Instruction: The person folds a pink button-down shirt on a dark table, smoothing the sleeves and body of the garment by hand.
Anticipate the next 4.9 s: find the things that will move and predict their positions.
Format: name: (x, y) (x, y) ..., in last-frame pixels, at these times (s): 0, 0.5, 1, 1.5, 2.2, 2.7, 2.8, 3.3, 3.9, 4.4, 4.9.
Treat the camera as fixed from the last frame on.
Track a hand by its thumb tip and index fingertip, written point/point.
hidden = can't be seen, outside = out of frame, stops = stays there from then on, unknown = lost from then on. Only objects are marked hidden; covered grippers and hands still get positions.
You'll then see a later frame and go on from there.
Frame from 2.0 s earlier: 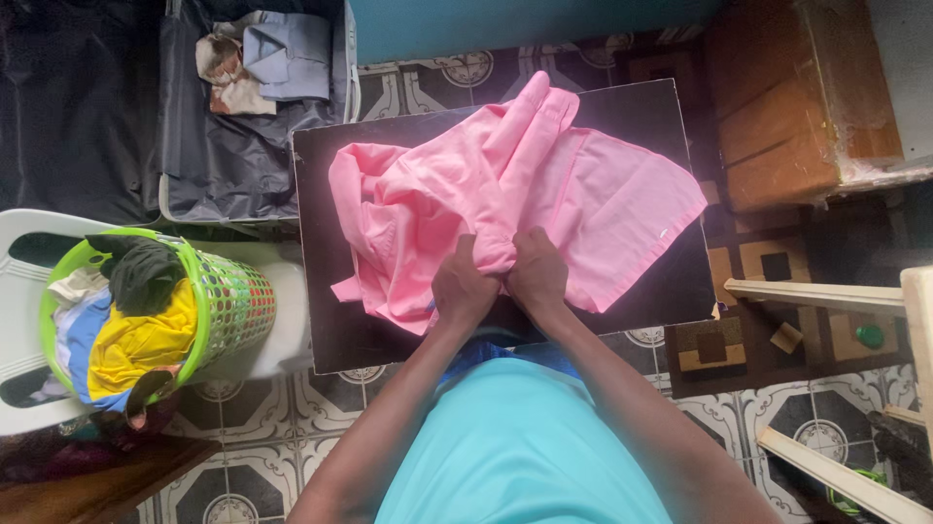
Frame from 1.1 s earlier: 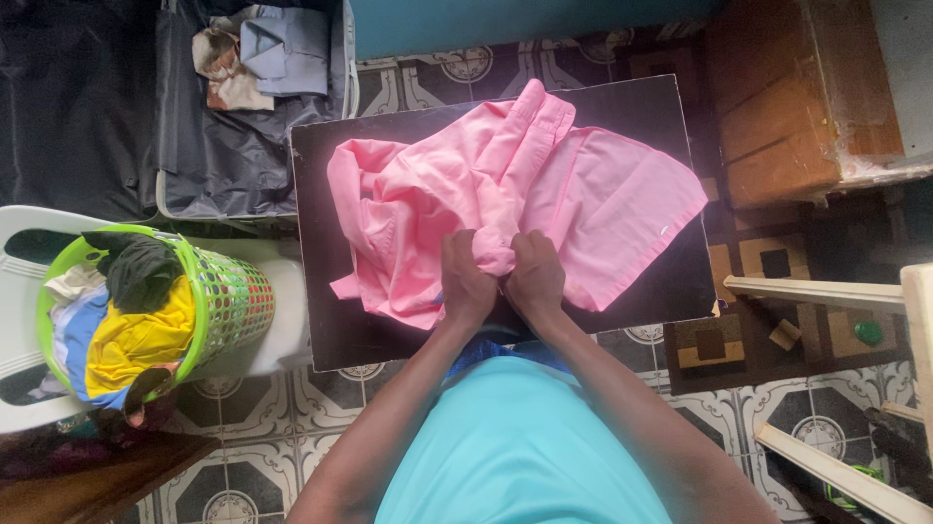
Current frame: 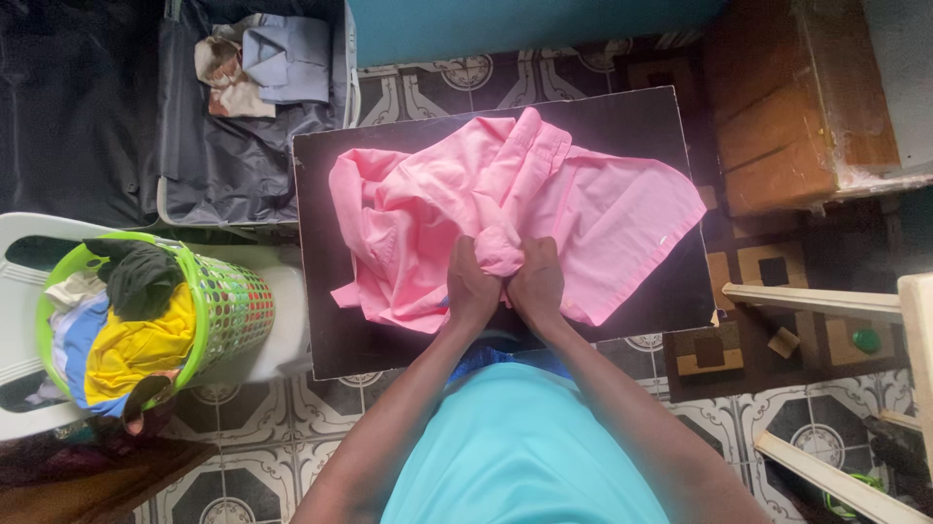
left hand: (496, 251)/(481, 249) (504, 247)/(480, 241) (495, 252)/(483, 240) (502, 259)/(472, 239) (493, 276)/(486, 259) (500, 271)/(482, 242) (498, 256)/(478, 241) (498, 261)/(480, 255) (500, 261)/(472, 240) (483, 261)/(476, 254) (495, 268)/(483, 241)
right hand: (513, 261)/(520, 244) (509, 256)/(521, 244) (516, 264)/(511, 248) (509, 275)/(510, 250) (516, 265)/(526, 243) (519, 263)/(521, 243) (510, 271)/(515, 251) (495, 270)/(513, 246) (507, 274)/(507, 251) (505, 264)/(513, 248) (505, 253)/(519, 244)

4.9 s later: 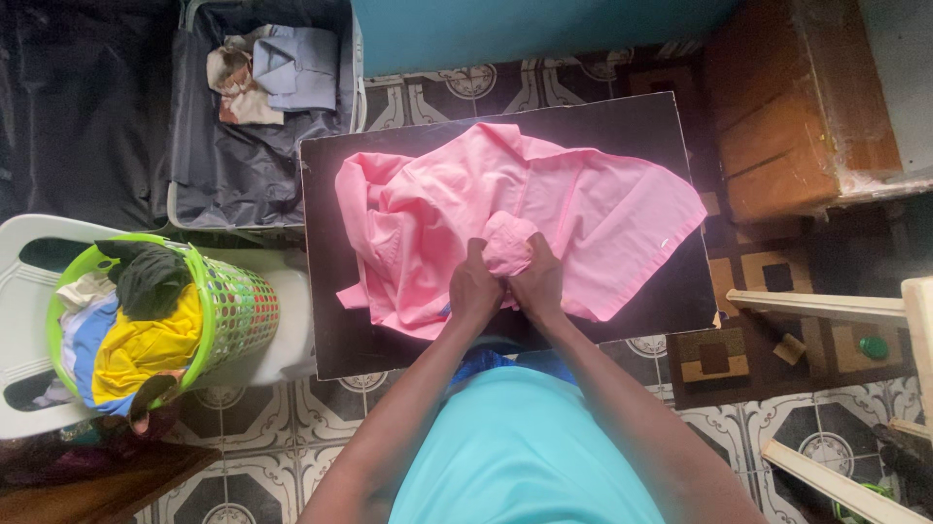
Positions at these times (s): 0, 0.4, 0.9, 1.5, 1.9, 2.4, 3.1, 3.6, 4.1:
left hand: (495, 270)/(483, 243) (493, 276)/(481, 256) (498, 260)/(480, 253) (480, 251)/(468, 238) (482, 279)/(488, 253) (481, 270)/(489, 252) (487, 261)/(520, 270) (495, 257)/(501, 287) (436, 243)/(437, 220)
right hand: (505, 255)/(519, 246) (518, 260)/(523, 242) (515, 260)/(519, 248) (509, 269)/(508, 245) (514, 250)/(516, 240) (504, 268)/(493, 255) (508, 278)/(500, 243) (506, 258)/(506, 257) (584, 233)/(571, 228)

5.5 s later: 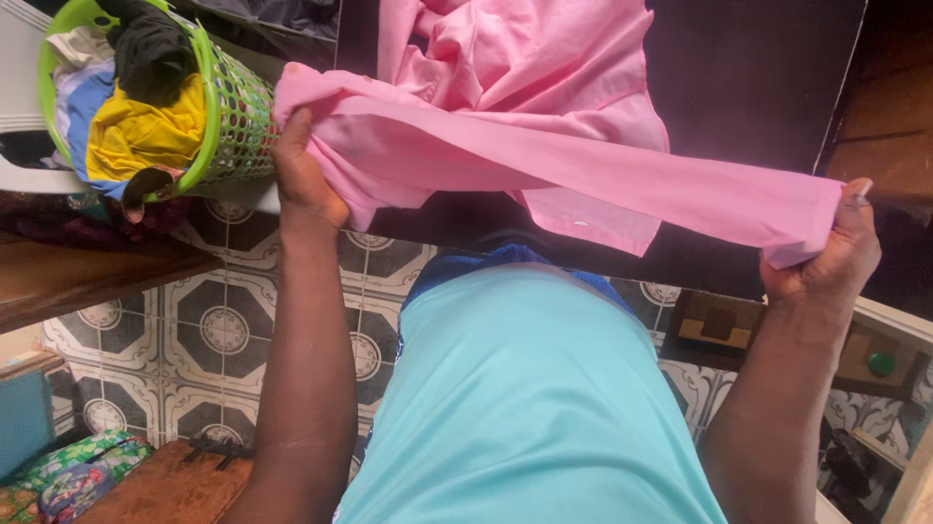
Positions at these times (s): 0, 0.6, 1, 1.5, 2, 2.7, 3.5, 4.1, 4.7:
pink button-down shirt: (503, 114) (525, 109) (525, 104) (536, 115) (544, 89) (556, 98) (558, 91) (547, 94) (560, 93)
left hand: (303, 109)/(324, 86) (363, 82)/(407, 77) (377, 105)/(392, 102) (465, 129)/(447, 99) (588, 177)/(592, 96) (518, 97)/(487, 38) (465, 56)/(515, 35) (592, 160)/(599, 127) (564, 104)/(591, 133)
right hand: (875, 186)/(835, 184) (908, 186)/(834, 170) outside outside/(925, 182) (714, 102)/(673, 88) (620, 164)/(619, 162) (642, 167)/(655, 133) (665, 125)/(678, 73) (675, 132)/(685, 87)

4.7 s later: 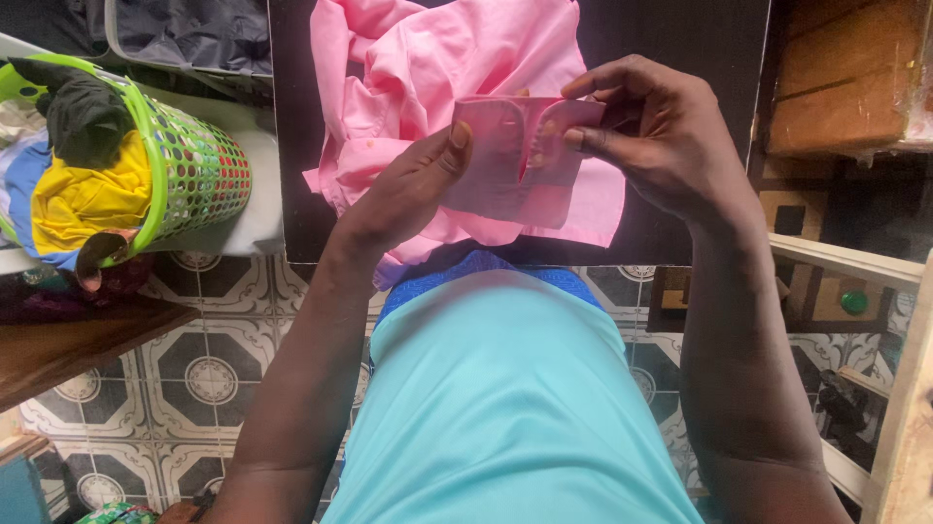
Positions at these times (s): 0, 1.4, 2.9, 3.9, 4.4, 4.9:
pink button-down shirt: (455, 124) (461, 134) (427, 134) (426, 134) (425, 142) (442, 134)
left hand: (459, 135)/(499, 152) (519, 228)/(527, 210) (436, 141)/(428, 101) (360, 190)/(365, 119) (455, 213)/(469, 169) (460, 239)/(458, 160)
right hand: (568, 143)/(567, 100) (762, 156)/(759, 137) (747, 178)/(775, 164) (592, 224)/(646, 172) (593, 228)/(619, 187) (688, 211)/(706, 212)

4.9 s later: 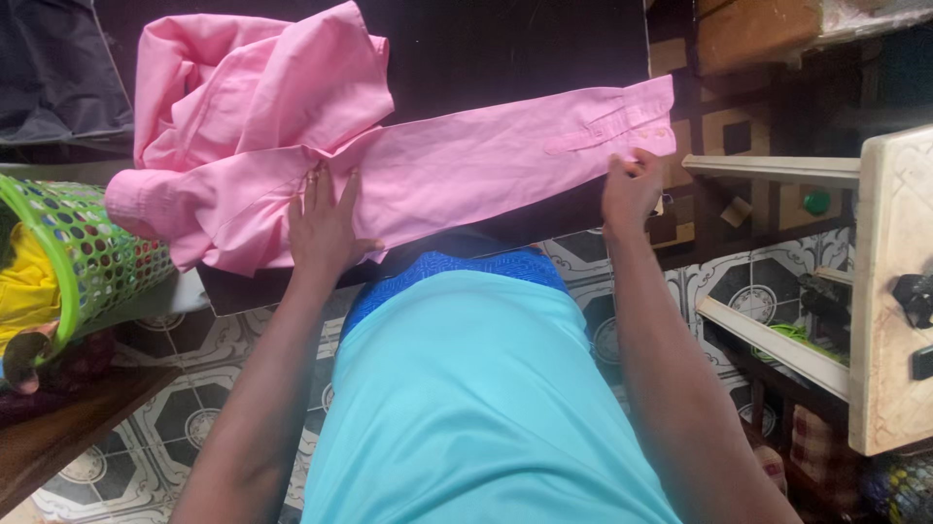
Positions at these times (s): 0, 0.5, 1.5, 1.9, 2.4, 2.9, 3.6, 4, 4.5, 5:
pink button-down shirt: (324, 148) (308, 145) (254, 166) (329, 137) (339, 129) (350, 127) (332, 132) stops
left hand: (382, 248)/(353, 169) (397, 216)/(369, 175) (401, 226)/(404, 185) (419, 210)/(410, 179) (423, 228)/(418, 178) (396, 219)/(360, 186) (396, 223)/(362, 167) stops
right hand: (611, 159)/(633, 153) (637, 115)/(651, 117) (401, 279)/(408, 177) (639, 142)/(647, 121) (650, 99)/(650, 101) (642, 94)/(656, 92) (599, 96)/(618, 96) (608, 116)/(646, 102) (619, 117)/(644, 105) (640, 118)/(651, 115)

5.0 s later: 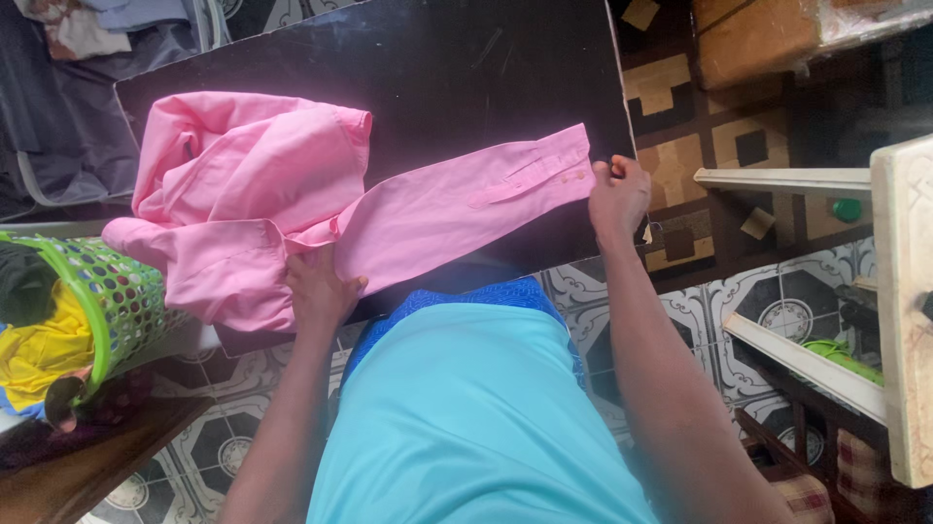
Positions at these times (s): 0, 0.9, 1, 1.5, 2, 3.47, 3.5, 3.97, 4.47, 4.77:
pink button-down shirt: (292, 208) (293, 208) (296, 206) (296, 205) (301, 203) (298, 205) (302, 203) (254, 236) (310, 226) (325, 222)
left hand: (363, 283)/(329, 233) (369, 282)/(335, 230) (376, 287)/(337, 240) (385, 286)/(357, 239) (380, 284)/(359, 246) (214, 281)/(164, 271) (214, 281)/(172, 268) (315, 282)/(307, 270) (269, 256)/(199, 220) (259, 225)/(256, 202)
right hand: (600, 165)/(613, 160) (574, 158)/(592, 156) (591, 151)/(609, 145) (539, 173)/(569, 140) (523, 201)/(550, 152) (467, 238)/(474, 190) (459, 240)/(465, 193) (328, 283)/(292, 235) (423, 254)/(428, 251) (439, 226)/(425, 218)

